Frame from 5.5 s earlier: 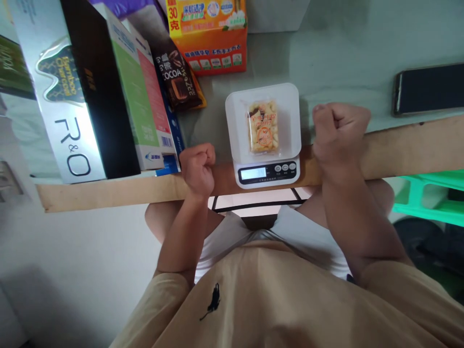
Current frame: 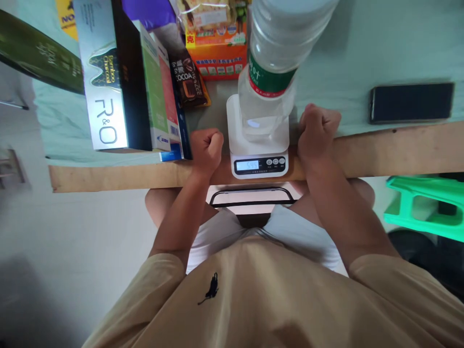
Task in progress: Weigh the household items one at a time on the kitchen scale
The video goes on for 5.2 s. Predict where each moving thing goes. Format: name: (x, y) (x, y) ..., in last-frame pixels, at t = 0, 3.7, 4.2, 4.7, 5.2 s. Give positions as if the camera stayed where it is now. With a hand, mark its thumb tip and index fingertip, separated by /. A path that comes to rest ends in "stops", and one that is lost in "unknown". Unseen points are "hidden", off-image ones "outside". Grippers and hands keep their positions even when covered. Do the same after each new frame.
dark green pump bottle: (40, 53) hidden hidden (172, 80) (257, 66)
right hand: (307, 100)/(310, 133) (369, 123)/(362, 119) (386, 118)/(366, 115) (378, 120)/(370, 117) (377, 106)/(347, 110)

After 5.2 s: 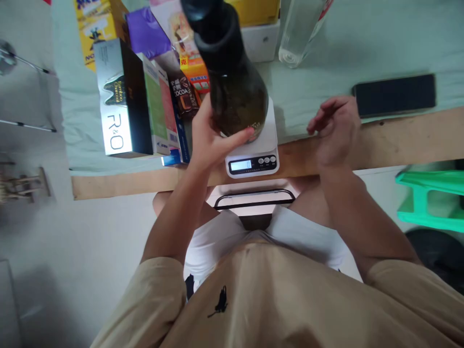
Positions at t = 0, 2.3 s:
dark green pump bottle: (232, 77) (264, 75)
left hand: (250, 132)/(230, 98) (216, 149)/(201, 164)
right hand: (344, 101)/(323, 106) (293, 113)/(294, 137)

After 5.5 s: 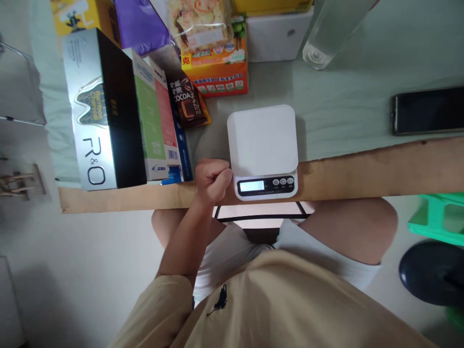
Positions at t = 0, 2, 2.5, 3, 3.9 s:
clear plastic bottle with green label: (337, 27) (307, 82) (301, 80) (284, 80) (284, 80)

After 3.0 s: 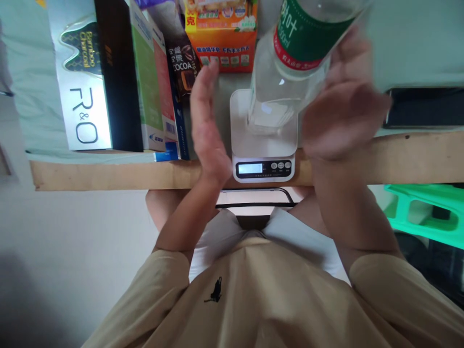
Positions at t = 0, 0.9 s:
left hand: (202, 123)/(226, 104) (222, 135)/(203, 156)
right hand: (375, 83)/(322, 69) (365, 84)/(357, 109)

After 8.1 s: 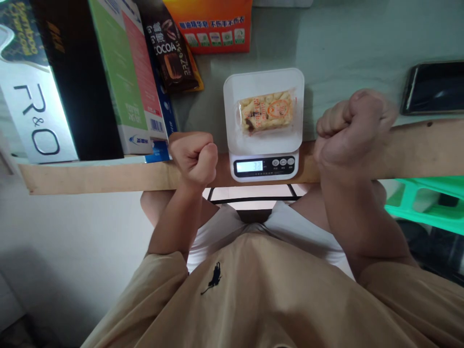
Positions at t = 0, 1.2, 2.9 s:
left hand: (215, 143)/(194, 161) (231, 145)/(199, 160) (232, 143)/(209, 161)
right hand: (345, 103)/(356, 125) (321, 115)/(319, 142) unknown

